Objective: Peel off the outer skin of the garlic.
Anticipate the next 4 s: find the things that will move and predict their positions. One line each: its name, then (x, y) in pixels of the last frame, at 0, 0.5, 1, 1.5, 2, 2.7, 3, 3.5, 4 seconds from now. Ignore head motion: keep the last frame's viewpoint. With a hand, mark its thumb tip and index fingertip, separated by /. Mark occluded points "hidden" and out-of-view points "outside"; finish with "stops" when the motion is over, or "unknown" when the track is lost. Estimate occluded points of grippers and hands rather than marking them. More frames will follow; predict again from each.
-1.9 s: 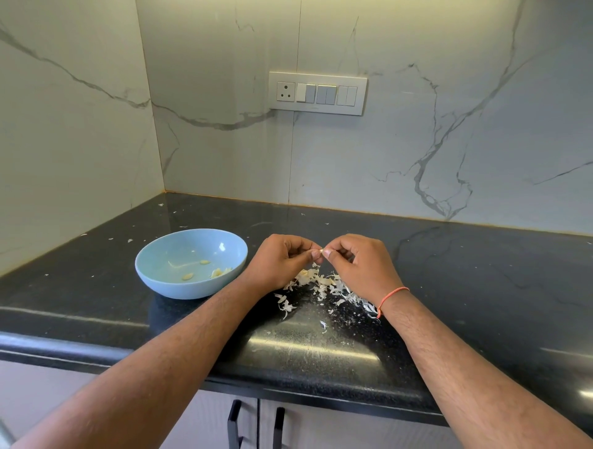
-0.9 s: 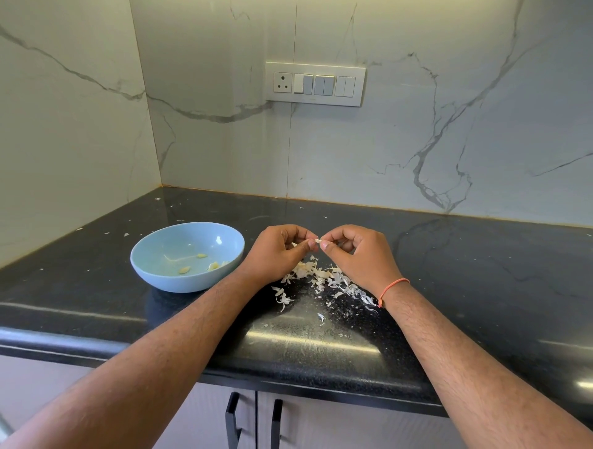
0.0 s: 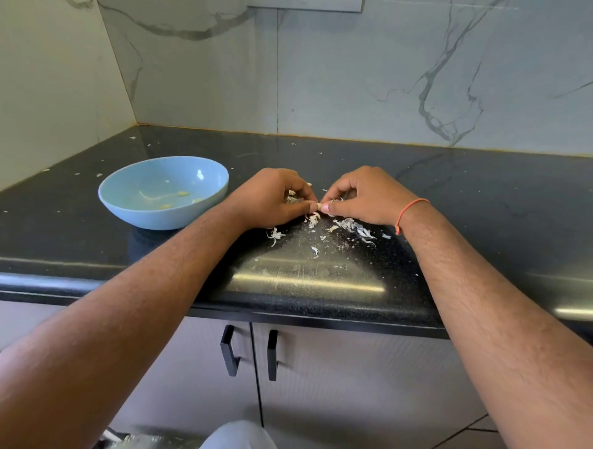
small garlic clove: (319, 206) (314, 181) (317, 171) (319, 168) (316, 164) (316, 162) (323, 172) (319, 168) (316, 165)
left hand: (315, 205)/(313, 204) (307, 178)/(305, 189) (307, 171)/(311, 180) (309, 178)/(313, 165) (312, 170)/(314, 159) (308, 163)/(307, 166) (316, 175)/(314, 168) (319, 185)/(316, 176) (308, 169)/(313, 159)
right hand: (324, 208)/(325, 208) (321, 190)/(319, 178) (318, 179)/(320, 172) (322, 173)/(322, 168) (321, 167)/(319, 163) (329, 163)/(332, 162) (326, 171)/(330, 169) (324, 166)/(327, 164) (322, 169)/(321, 154)

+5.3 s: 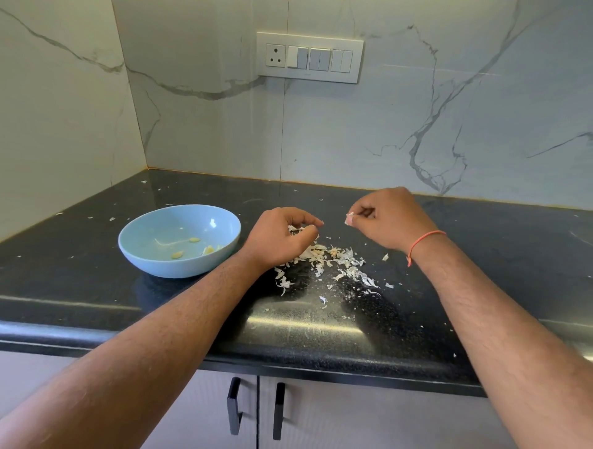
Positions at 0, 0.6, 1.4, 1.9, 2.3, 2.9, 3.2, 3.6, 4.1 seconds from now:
small garlic clove: (349, 218) (330, 212) (321, 221) (323, 219) (324, 221) (319, 221) (322, 221) (320, 220) (323, 217)
left hand: (311, 229)/(321, 225) (323, 233)/(323, 218) (314, 223)/(315, 225) (315, 216)/(315, 212) (313, 216)/(312, 214) (311, 219)/(310, 222) (308, 230)/(314, 220) (316, 221)/(317, 220) (319, 223)/(321, 224)
right hand: (348, 215)/(348, 218) (331, 211)/(331, 211) (327, 225)/(322, 219) (327, 224)/(324, 220) (325, 228)/(326, 214) (325, 229)/(325, 220) (328, 227)/(327, 216) (325, 225)/(326, 217) (328, 224)/(325, 221)

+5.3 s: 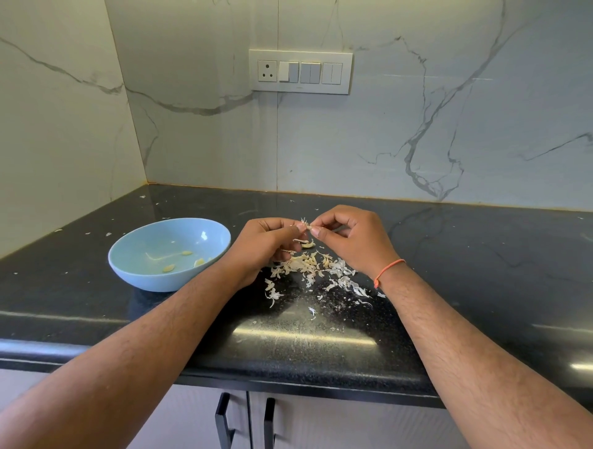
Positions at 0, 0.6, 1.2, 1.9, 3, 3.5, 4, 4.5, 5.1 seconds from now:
small garlic clove: (307, 226) (313, 229) (312, 225) (313, 228) (230, 234) hidden hidden hidden hidden
left hand: (301, 229)/(305, 232) (310, 228)/(310, 227) (306, 226)/(308, 227) (306, 228)/(306, 230) (195, 231)/(199, 238) (207, 211)/(180, 235) (302, 248)/(300, 241) (297, 243)/(299, 237) (302, 238)/(299, 238)
right hand: (315, 231)/(314, 229) (311, 231)/(318, 230) (316, 231)/(317, 226) (320, 227)/(318, 231) (234, 237)/(239, 235) (251, 229)/(249, 232) (313, 249)/(307, 246) (312, 245)/(310, 248) (311, 232)/(307, 235)

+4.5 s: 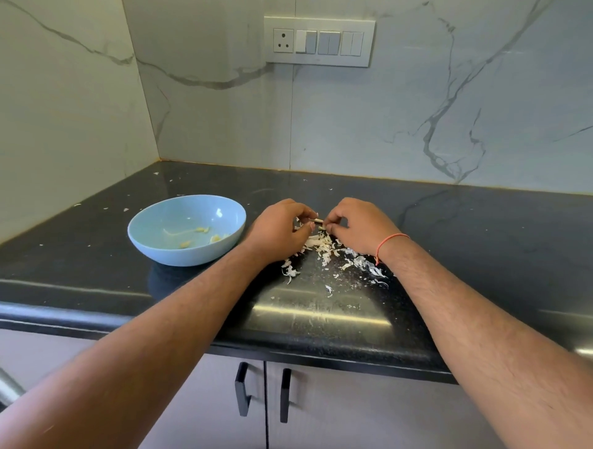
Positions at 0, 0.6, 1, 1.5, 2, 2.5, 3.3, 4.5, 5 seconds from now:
slender garlic clove: (319, 221) (321, 216) (321, 210) (323, 212) (319, 219) (319, 220) (324, 214) (319, 213) (322, 207)
left hand: (313, 222)/(315, 216) (318, 218)/(315, 217) (314, 211)/(315, 217) (316, 212)/(319, 222) (314, 217)/(318, 214) (315, 221)/(319, 212) (318, 217)/(320, 218) (320, 212)/(318, 216) (323, 209)/(320, 207)
right hand: (327, 225)/(325, 228) (328, 211)/(323, 214) (320, 215)/(323, 214) (328, 212)/(325, 213) (387, 214)/(376, 223) (365, 215)/(356, 225) (332, 214)/(328, 214) (324, 219)/(324, 213) (326, 212)/(326, 206)

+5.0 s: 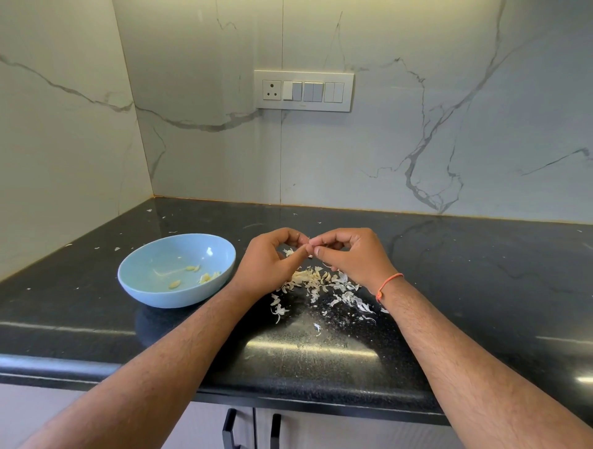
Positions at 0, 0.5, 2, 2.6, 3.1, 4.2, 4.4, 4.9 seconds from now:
left hand: (310, 246)/(307, 245) (304, 241)/(309, 252) (298, 234)/(301, 245) (299, 236)/(303, 249) (299, 236)/(299, 247) (307, 239)/(309, 239) (305, 238)/(304, 238) (312, 239)/(310, 240)
right hand: (313, 250)/(313, 243) (318, 245)/(315, 248) (315, 249)/(312, 256) (309, 249)/(309, 245) (307, 249)/(310, 247) (315, 244)/(315, 238) (317, 243)/(317, 240) (322, 236)/(317, 242)

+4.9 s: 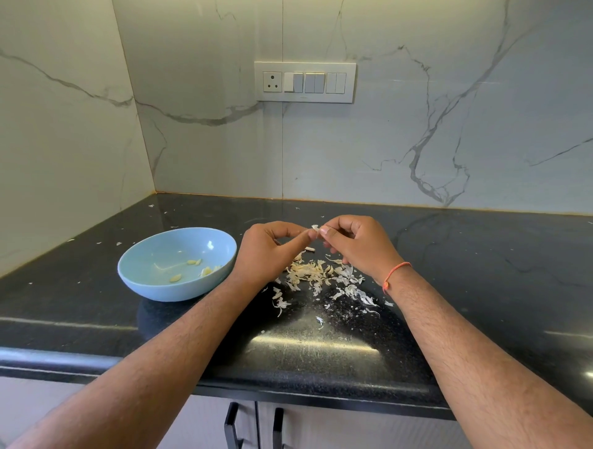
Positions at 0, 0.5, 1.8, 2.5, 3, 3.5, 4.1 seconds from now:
slender garlic clove: (317, 230) (316, 232) (313, 230) (308, 219) (206, 233) (227, 240) hidden
left hand: (314, 232)/(312, 232) (302, 223)/(302, 228) (306, 231)/(304, 231) (299, 221)/(299, 215) (188, 230)/(195, 230) (208, 237)/(213, 232) (272, 302)/(262, 276)
right hand: (324, 228)/(319, 235) (322, 233)/(321, 236) (322, 233)/(321, 226) (314, 223)/(314, 225) (219, 238)/(215, 238) (238, 240)/(235, 243) (298, 266)/(297, 258)

